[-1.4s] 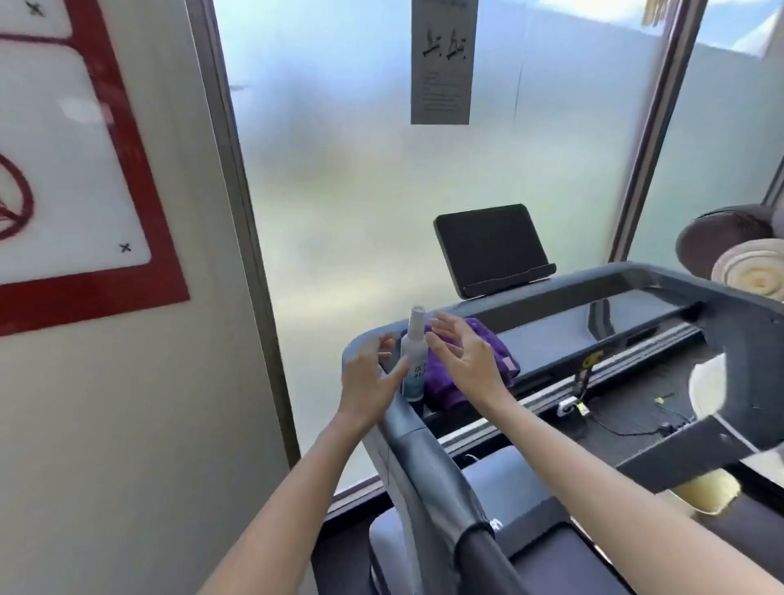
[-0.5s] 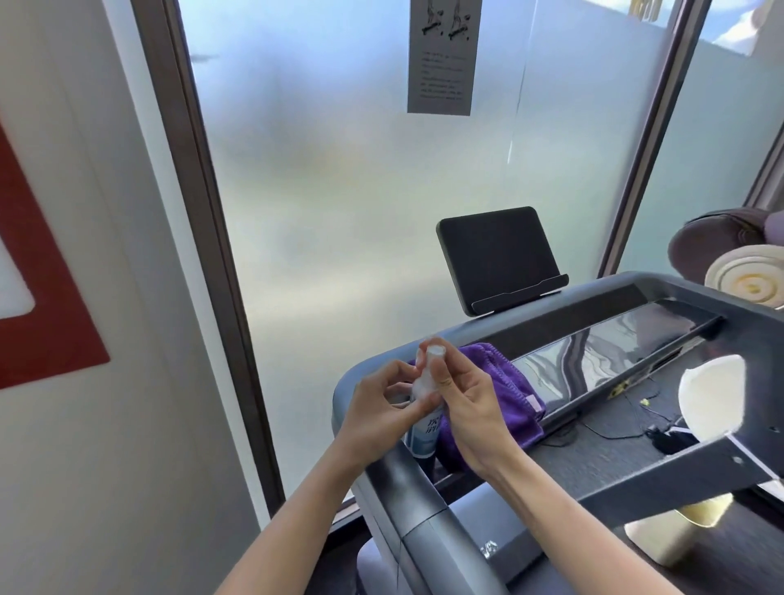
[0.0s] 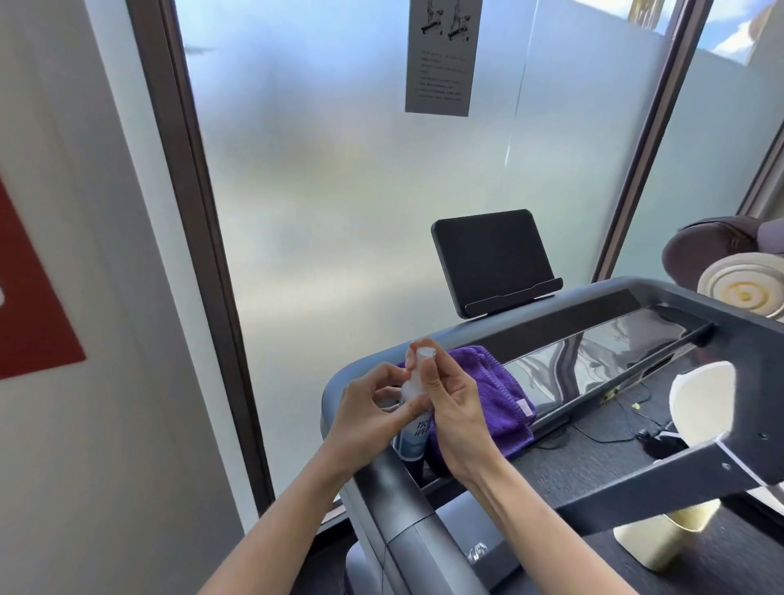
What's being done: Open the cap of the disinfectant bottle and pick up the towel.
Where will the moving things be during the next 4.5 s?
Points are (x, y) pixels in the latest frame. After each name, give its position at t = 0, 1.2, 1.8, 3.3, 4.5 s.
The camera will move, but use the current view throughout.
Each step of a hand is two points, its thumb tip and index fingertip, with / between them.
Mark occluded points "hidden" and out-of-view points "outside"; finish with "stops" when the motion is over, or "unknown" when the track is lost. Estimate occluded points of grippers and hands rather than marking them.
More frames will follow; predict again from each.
white spray bottle with blue label: (414, 418) (381, 393) (420, 406) (467, 392) (520, 404)
small clear bottle cap: (425, 359) hidden hidden hidden (399, 418)
purple towel: (480, 405) (480, 405) (480, 405) (480, 405) (460, 405)
left hand: (432, 393)/(416, 385) (383, 369)/(379, 354) (424, 381)/(412, 337) (494, 408)/(466, 372) (453, 395)/(421, 373)
right hand: (423, 357)/(404, 354) (398, 410)/(409, 410) (420, 360)/(413, 312) (502, 318)/(503, 314) (493, 389)/(511, 320)

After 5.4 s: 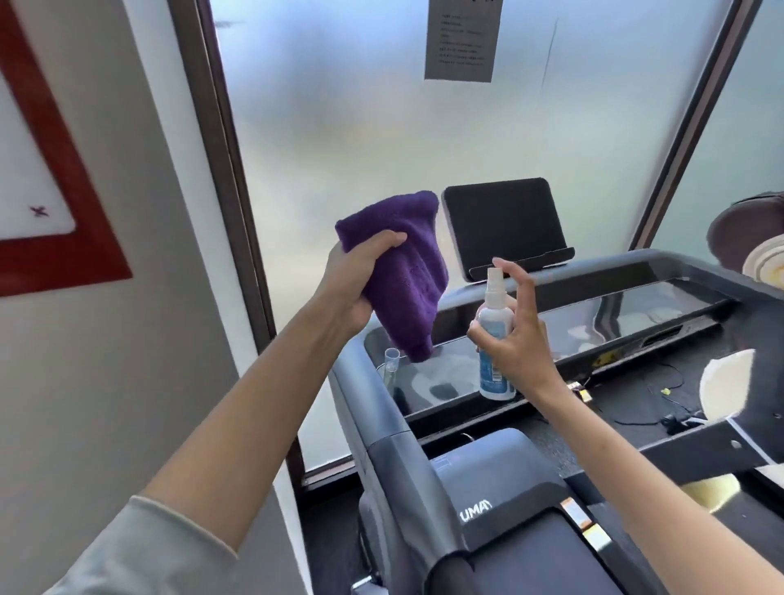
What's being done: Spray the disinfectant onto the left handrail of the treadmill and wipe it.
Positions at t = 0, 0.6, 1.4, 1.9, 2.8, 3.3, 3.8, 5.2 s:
white spray bottle with blue label: (495, 342) (537, 469) outside outside outside outside outside outside
purple towel: (399, 267) (284, 482) outside outside outside outside outside outside
left hand: (406, 239)/(401, 225) (281, 400)/(260, 383) outside outside outside outside outside outside
right hand: (474, 322)/(493, 262) (480, 434)/(499, 342) outside outside outside/(651, 584) outside/(621, 583) outside outside

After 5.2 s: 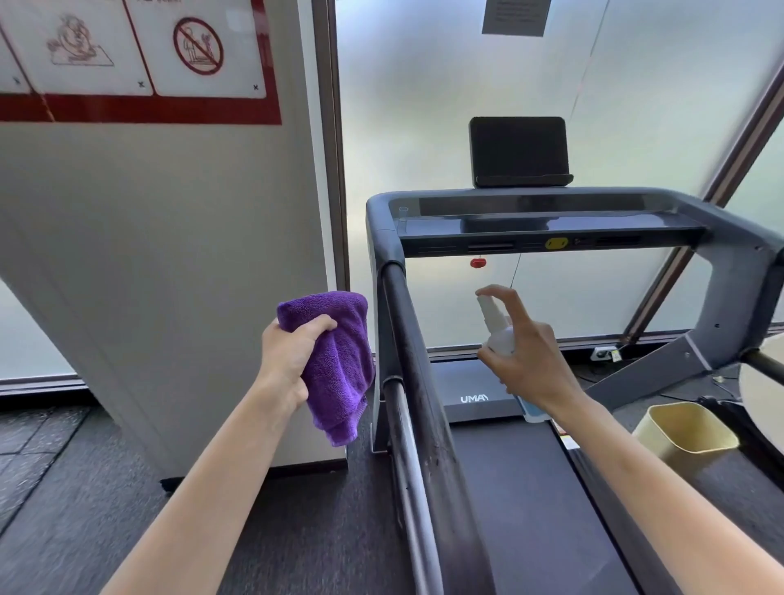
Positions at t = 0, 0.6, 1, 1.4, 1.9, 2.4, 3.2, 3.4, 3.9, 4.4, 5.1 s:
white spray bottle with blue label: (508, 356) (537, 401) (555, 423) (581, 504) outside outside (549, 460) (523, 423) (477, 354) (496, 379) (480, 360)
purple towel: (333, 362) (341, 395) (348, 409) (357, 435) (339, 492) (371, 513) (435, 429) (423, 392) (401, 305) (411, 317) (401, 293)
left hand: (339, 319)/(327, 310) (347, 349)/(334, 338) (353, 360)/(340, 347) (363, 383)/(349, 367) (348, 433)/(334, 409) (358, 435)/(347, 426) (475, 407)/(456, 388) (453, 379)/(441, 359) (427, 289)/(411, 276) (430, 291)/(418, 291) (424, 267)/(422, 274)
right hand: (488, 343)/(480, 291) (515, 385)/(504, 336) (526, 405)/(518, 348) (540, 475)/(534, 420) (569, 546)/(583, 488) (579, 552)/(612, 510) (509, 433)/(517, 378) (490, 401)/(497, 347) (453, 340)/(458, 291) (471, 360)/(478, 312) (457, 346)/(465, 299)

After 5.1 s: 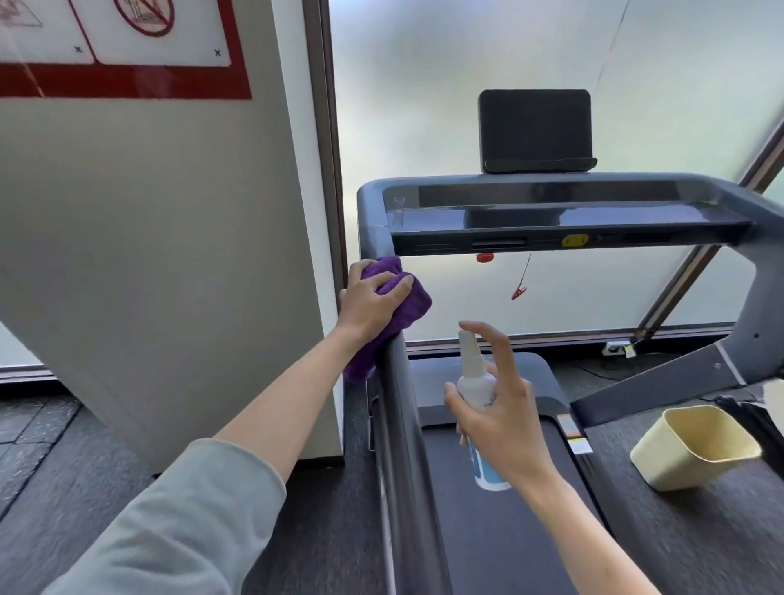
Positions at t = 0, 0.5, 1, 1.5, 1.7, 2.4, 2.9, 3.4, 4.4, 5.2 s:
white spray bottle with blue label: (480, 409) (500, 443) (554, 540) outside outside outside outside outside outside outside
purple towel: (388, 309) (393, 351) (433, 582) (417, 469) outside (421, 536) outside outside outside outside
left hand: (416, 278)/(414, 285) (417, 334)/(415, 332) (483, 589)/(481, 555) (471, 472)/(454, 453) outside (477, 527)/(464, 512) outside outside outside outside
right hand: (452, 384)/(462, 330) (468, 414)/(475, 355) (507, 493)/(530, 433) (540, 547)/(567, 493) (553, 561)/(588, 504) (527, 577)/(563, 527) outside outside outside outside

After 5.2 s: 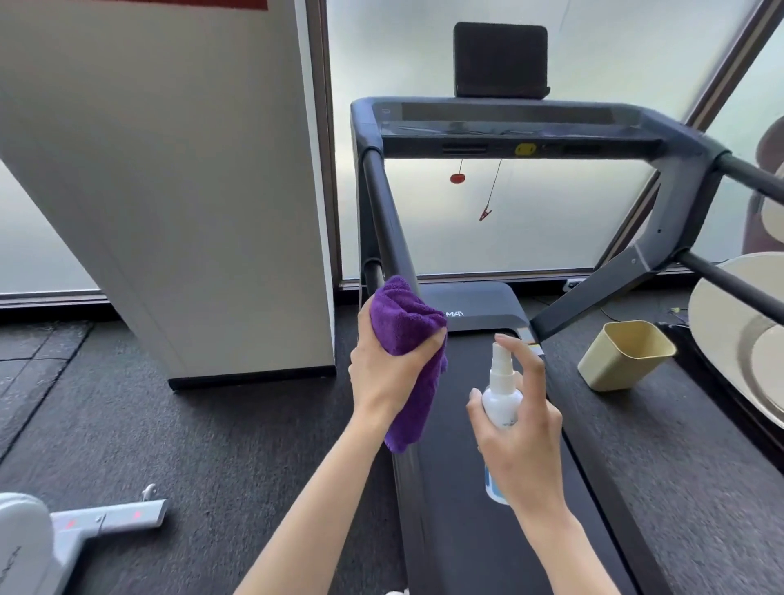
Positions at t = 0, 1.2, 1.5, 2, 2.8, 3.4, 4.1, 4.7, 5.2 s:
white spray bottle with blue label: (502, 420) (427, 205) (434, 214) (449, 237) (477, 308) (505, 404) (480, 436) (357, 451) (327, 339)
purple towel: (409, 350) (379, 195) (379, 190) (386, 216) (399, 298) (407, 356) (403, 389) (244, 421) (230, 307)
left hand: (451, 330)/(390, 293) (398, 170)/(383, 183) (397, 164)/(383, 179) (402, 194)/(395, 208) (427, 274)/(421, 284) (445, 356)/(401, 334) (441, 403)/(393, 365) (271, 406)/(250, 376) (255, 301)/(242, 289)
right hand: (473, 396)/(492, 345) (414, 205)/(419, 158) (419, 210)/(428, 164) (430, 230)/(442, 181) (453, 291)/(473, 243) (482, 377)/(507, 329) (459, 405)/(480, 358) (347, 418)/(354, 372) (324, 326)/(338, 287)

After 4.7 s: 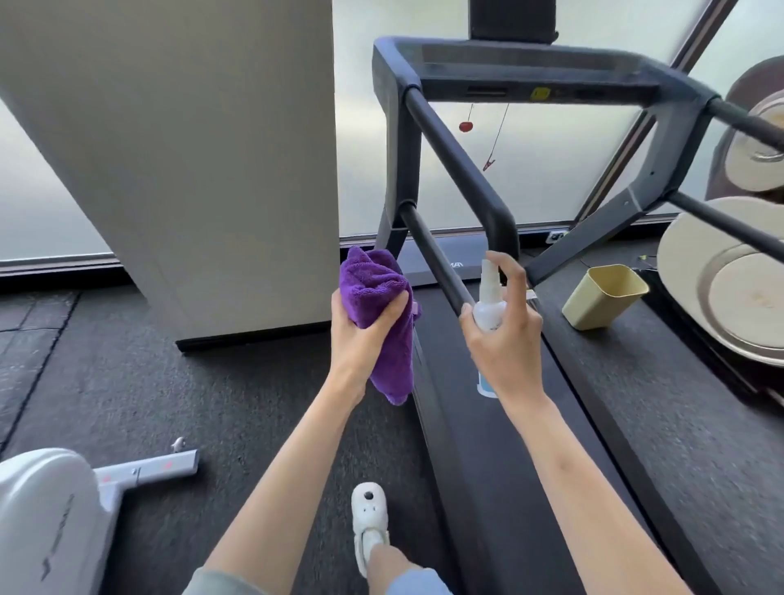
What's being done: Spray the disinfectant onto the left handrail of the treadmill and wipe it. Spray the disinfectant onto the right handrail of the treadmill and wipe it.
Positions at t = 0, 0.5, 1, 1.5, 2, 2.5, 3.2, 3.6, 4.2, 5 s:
white spray bottle with blue label: (489, 325) (417, 255) (386, 245) (389, 242) (392, 230) (385, 248) (389, 260) (395, 282) (397, 270) (390, 285)
purple towel: (380, 315) (319, 233) (332, 197) (343, 192) (354, 173) (357, 175) (365, 198) (373, 206) (373, 185) (422, 226)
left hand: (410, 297)/(374, 281) (342, 227)/(331, 215) (349, 186)/(347, 179) (357, 188)/(361, 181) (365, 166)/(377, 167) (369, 174)/(379, 167) (378, 198)/(389, 191) (387, 207)/(398, 200) (381, 187)/(397, 183) (435, 231)/(444, 241)
right hand: (470, 305)/(489, 260) (408, 247)/(424, 208) (385, 235)/(412, 207) (394, 233)/(422, 213) (398, 227)/(421, 207) (391, 246)/(421, 229) (395, 262)/(425, 237) (404, 279)/(437, 264) (402, 270)/(435, 249) (397, 286)/(429, 269)

